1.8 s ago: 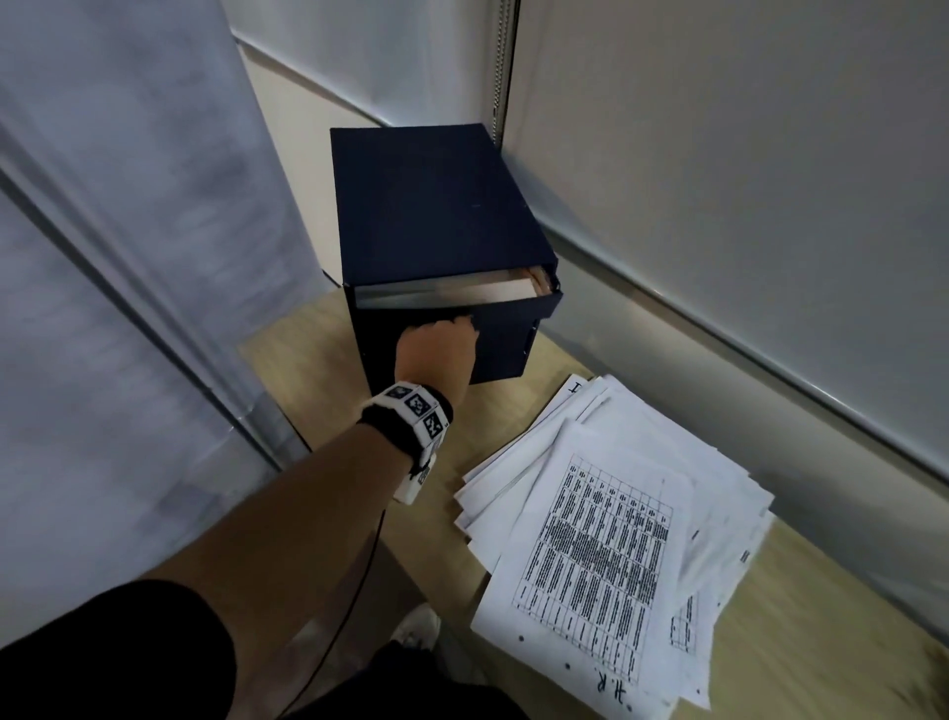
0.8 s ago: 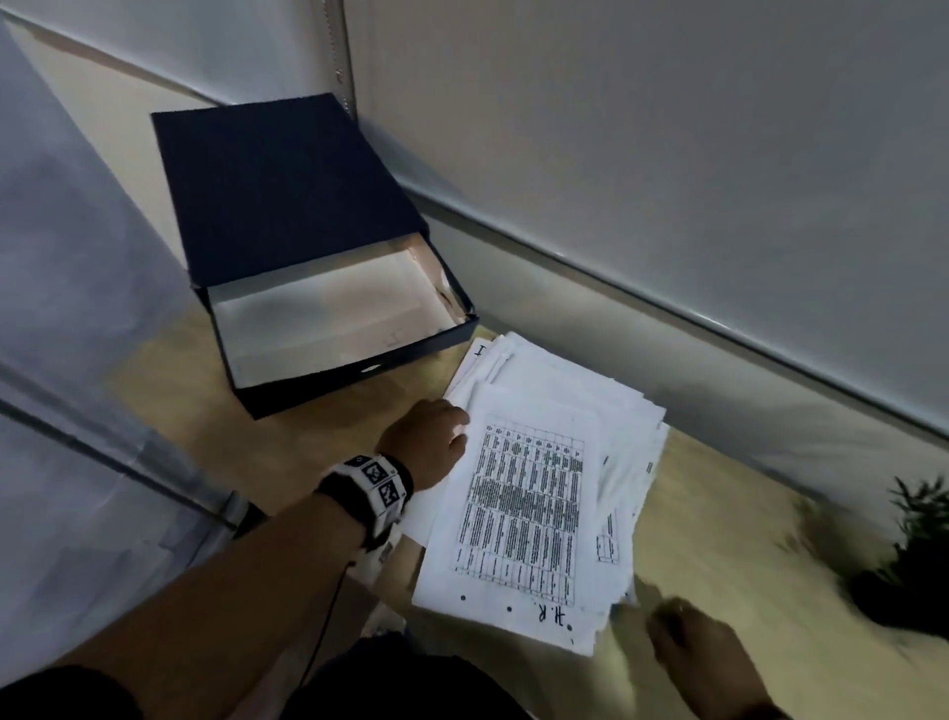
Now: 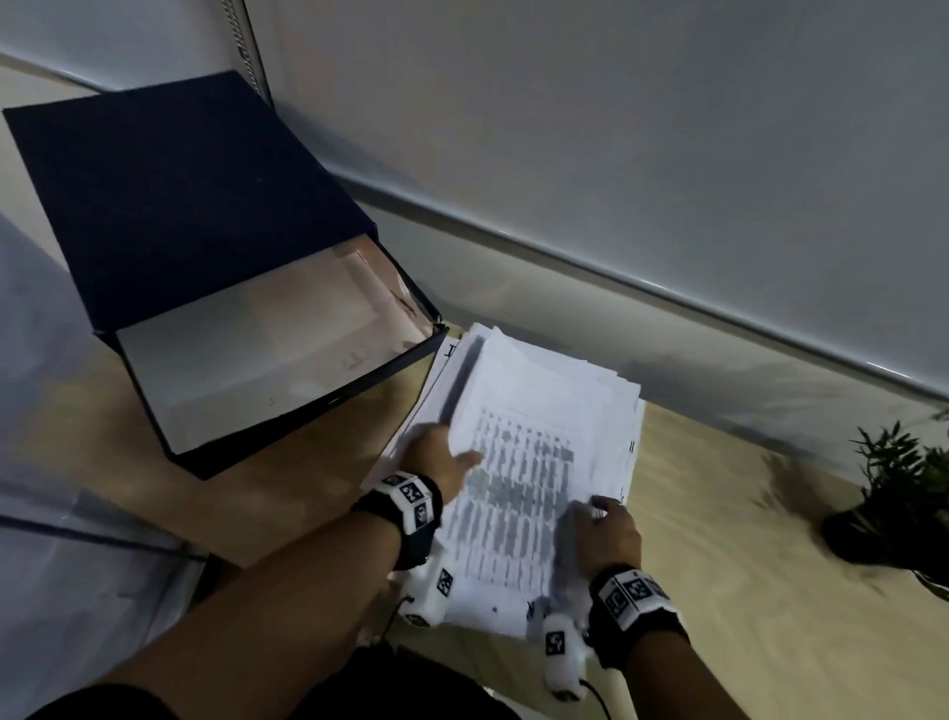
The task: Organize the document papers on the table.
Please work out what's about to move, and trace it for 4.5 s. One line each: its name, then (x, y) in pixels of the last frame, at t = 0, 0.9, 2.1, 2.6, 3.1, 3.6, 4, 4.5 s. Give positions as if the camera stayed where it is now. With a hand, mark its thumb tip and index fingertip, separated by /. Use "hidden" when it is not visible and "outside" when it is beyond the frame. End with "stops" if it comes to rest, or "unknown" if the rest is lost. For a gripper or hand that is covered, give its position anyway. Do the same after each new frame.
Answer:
stack of printed white papers: (519, 478) (477, 455) (578, 411) (508, 460) (561, 360) (524, 342) (537, 332) (547, 414)
left hand: (477, 454)/(458, 443) (382, 433)/(373, 421) (455, 449)/(448, 448) (447, 442)/(429, 417) (488, 373)/(470, 348) (461, 331)/(460, 303) (470, 332)/(470, 308) (473, 389)/(460, 369)
right hand: (580, 506)/(591, 505) (516, 468)/(569, 482) (686, 426)/(703, 435) (551, 462)/(578, 437) (612, 387)/(628, 377) (495, 464)/(587, 446) (520, 473)/(599, 461) (633, 474)/(652, 480)

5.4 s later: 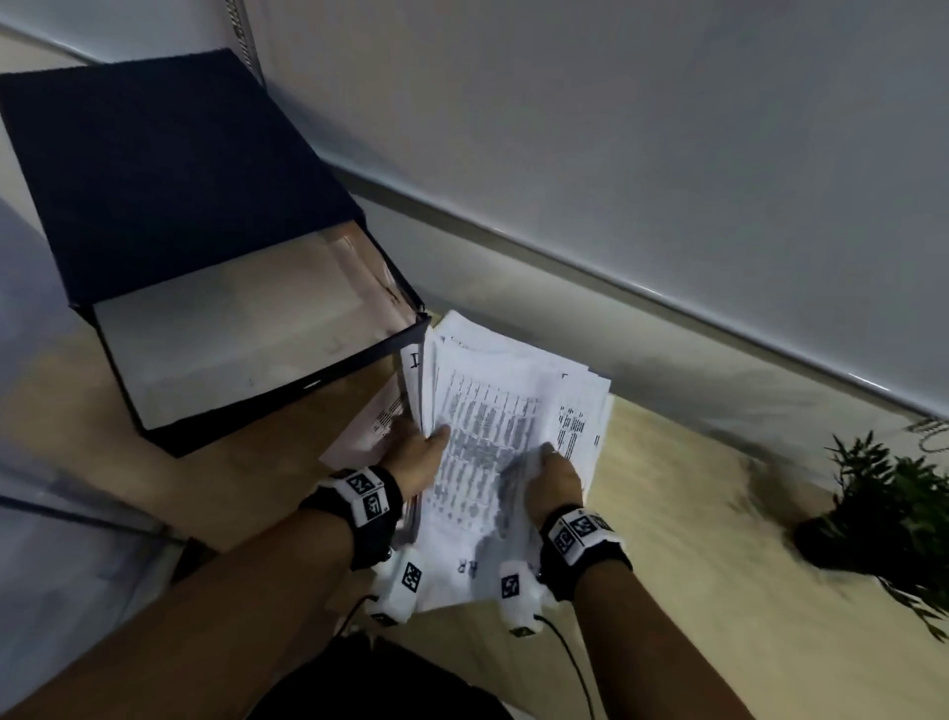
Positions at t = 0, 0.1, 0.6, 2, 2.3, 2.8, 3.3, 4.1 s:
stack of printed white papers: (492, 453) (496, 452) (492, 374) (512, 395) (535, 442) (602, 414) (505, 475) (549, 394)
left hand: (443, 427)/(411, 427) (444, 440)/(420, 429) (430, 344)/(435, 313) (440, 361)/(445, 330) (440, 417)/(435, 384) (420, 439)/(392, 397) (433, 408)/(423, 426) (462, 404)/(448, 350)
right hand: (544, 464)/(554, 454) (541, 463)/(551, 454) (491, 463)/(558, 452) (576, 492)/(615, 488) (603, 516)/(620, 535) (739, 421)/(759, 421) (586, 471)/(603, 461) (579, 432)/(602, 421)

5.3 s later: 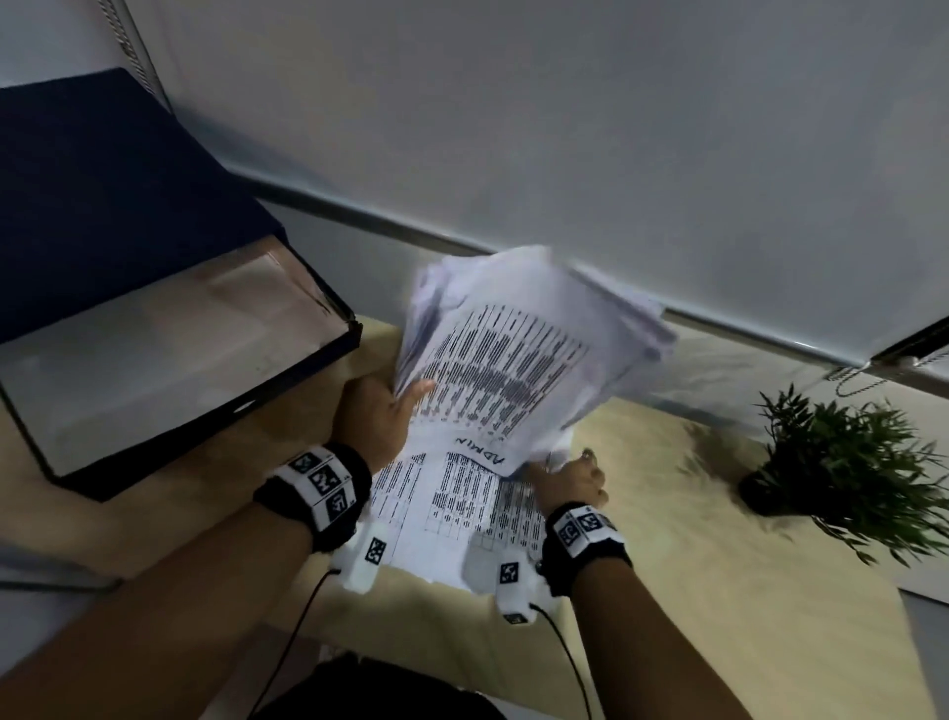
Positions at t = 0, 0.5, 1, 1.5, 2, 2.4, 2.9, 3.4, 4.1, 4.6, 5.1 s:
stack of printed white papers: (497, 389) (467, 310) (476, 301) (517, 414) (493, 451) (462, 467) (454, 454) (465, 465) (522, 379) (526, 383) (532, 393)
left hand: (433, 376)/(409, 414) (395, 304)/(388, 310) (401, 310)/(386, 338) (398, 404)/(382, 421) (385, 427)/(366, 429) (394, 452)/(356, 435) (381, 454)/(352, 425) (399, 428)/(396, 434) (451, 394)/(455, 373) (467, 383)/(427, 347) (455, 292)/(450, 278)
right hand: (519, 466)/(583, 458) (455, 463)/(528, 452) (460, 466)/(482, 469) (665, 436)/(686, 444) (558, 447)/(577, 455) (539, 477)/(572, 475) (630, 389)/(650, 411) (536, 456)/(550, 450) (564, 402)/(582, 406) (565, 403)/(586, 389) (663, 336)/(661, 330)

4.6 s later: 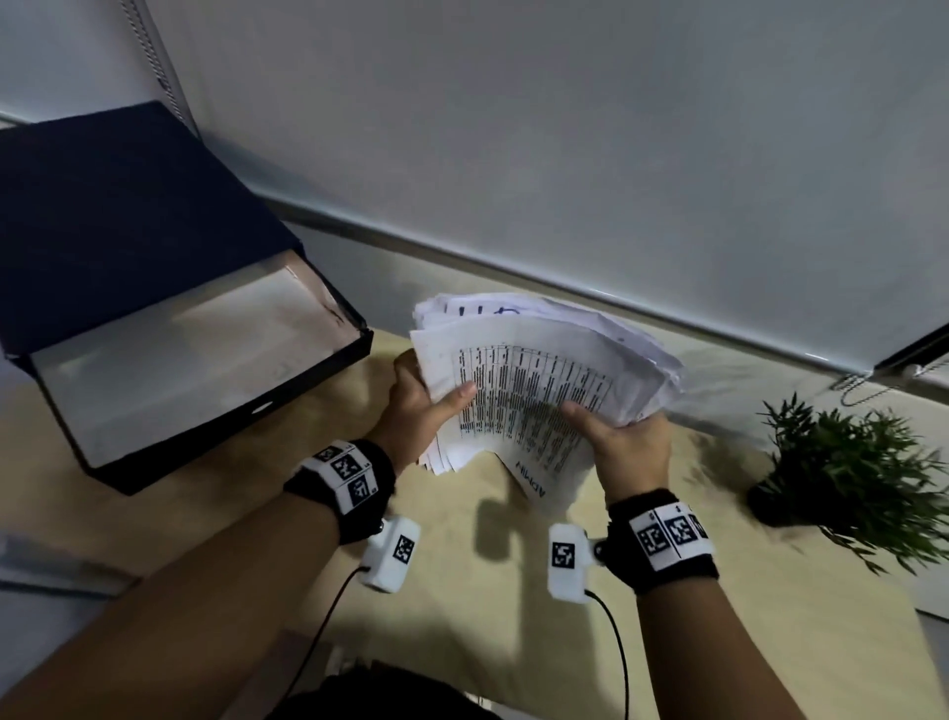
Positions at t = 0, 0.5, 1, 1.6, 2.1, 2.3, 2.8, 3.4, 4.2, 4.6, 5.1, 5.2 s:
stack of printed white papers: (526, 389) (531, 394) (534, 390) (510, 398) stops
left hand: (470, 389)/(432, 356) (457, 300)/(453, 288) (450, 279)/(458, 268) (478, 367)/(453, 344) (466, 368)/(451, 342) (457, 357)/(449, 342) (447, 297)/(431, 281) (435, 275)/(435, 259) (482, 309)/(479, 285) (465, 300)/(473, 276) (445, 275)/(459, 269) (474, 303)/(470, 265)
right hand: (564, 408)/(584, 393) (654, 340)/(652, 335) (604, 352)/(636, 330) (631, 349)/(625, 349) (645, 342)/(665, 325) (586, 379)/(608, 360) (560, 401)/(583, 375) (594, 361)/(610, 345) (607, 354)/(613, 337) (606, 353)/(601, 328) (615, 332)/(619, 311) (572, 351)/(610, 312)

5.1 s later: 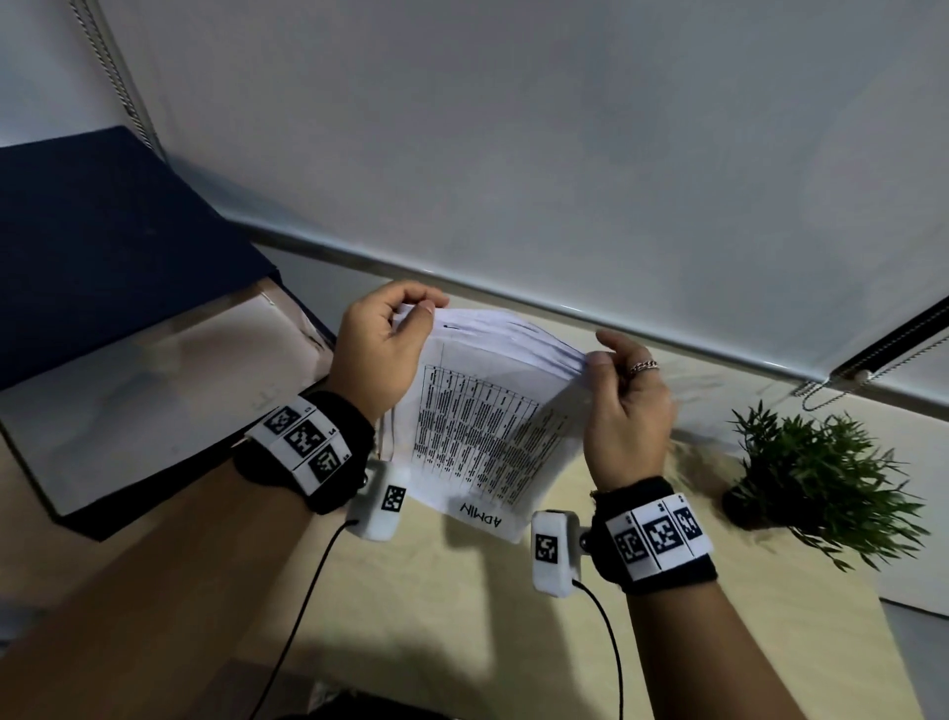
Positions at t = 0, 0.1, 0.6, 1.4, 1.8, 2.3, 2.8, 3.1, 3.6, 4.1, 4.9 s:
stack of printed white papers: (489, 419) (491, 418) (486, 425) (502, 410) (544, 392) (505, 460) (499, 464) (501, 459) (489, 475) (496, 474) (538, 370)
left hand: (427, 301)/(441, 295) (457, 328)/(452, 291) (457, 357)/(446, 332) (448, 331)/(445, 304) (424, 341)/(429, 334) (412, 430)/(402, 419) (428, 438)/(419, 401) (428, 417)/(422, 408) (419, 449)/(407, 432) (486, 453)/(481, 411) (442, 399)/(436, 378)
right hand: (594, 353)/(597, 333) (554, 372)/(588, 334) (566, 375)/(580, 357) (594, 441)/(623, 423) (646, 423)/(648, 426) (599, 478)/(616, 461) (584, 458)/(612, 438) (589, 459)/(599, 443) (583, 484)/(592, 464) (560, 456)/(570, 407) (591, 397)/(598, 402)

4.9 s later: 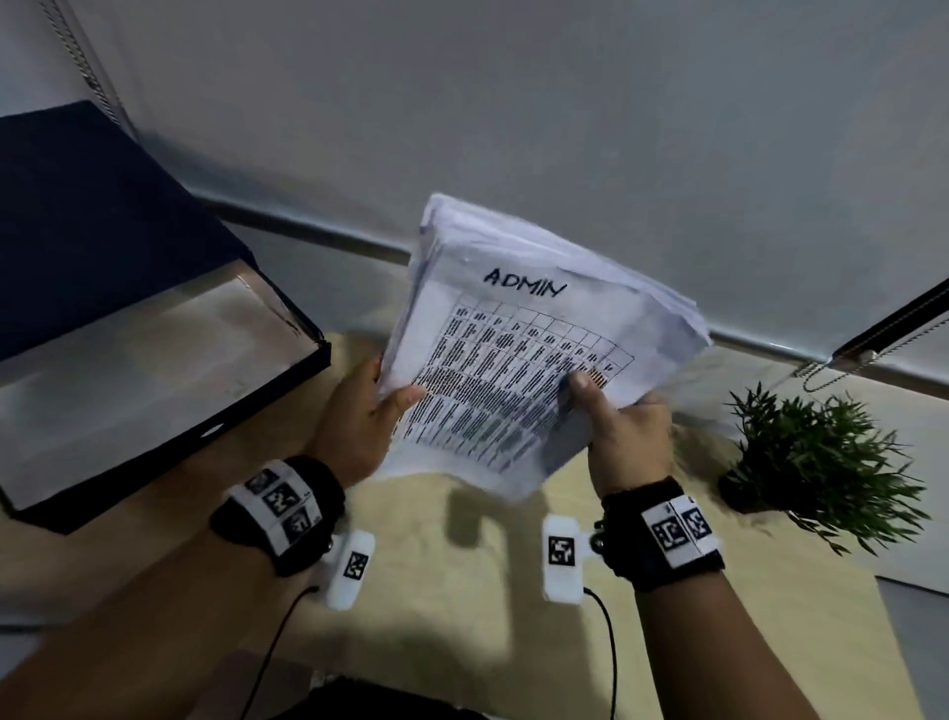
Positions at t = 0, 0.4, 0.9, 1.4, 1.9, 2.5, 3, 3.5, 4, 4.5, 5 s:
stack of printed white papers: (522, 353) (475, 397) (483, 388) (481, 402) (494, 403) (489, 429) (485, 424) (482, 422) (479, 434) (480, 452) (510, 402)
left hand: (423, 384)/(416, 362) (421, 382)/(400, 372) (402, 298)/(404, 289) (438, 377)/(422, 352) (480, 351)/(477, 328) (398, 412)/(382, 393) (385, 377)/(394, 377) (428, 404)/(423, 368) (412, 399)/(419, 386) (405, 423)/(416, 414) (422, 452)/(418, 416)
right hand: (578, 381)/(585, 387) (529, 398)/(583, 359) (551, 371)/(589, 336) (529, 419)/(534, 413) (572, 418)/(598, 417) (585, 451)/(610, 434) (576, 429)/(576, 414) (587, 435)/(571, 412) (577, 438)/(581, 421) (560, 462)/(563, 457) (576, 406)/(597, 398)

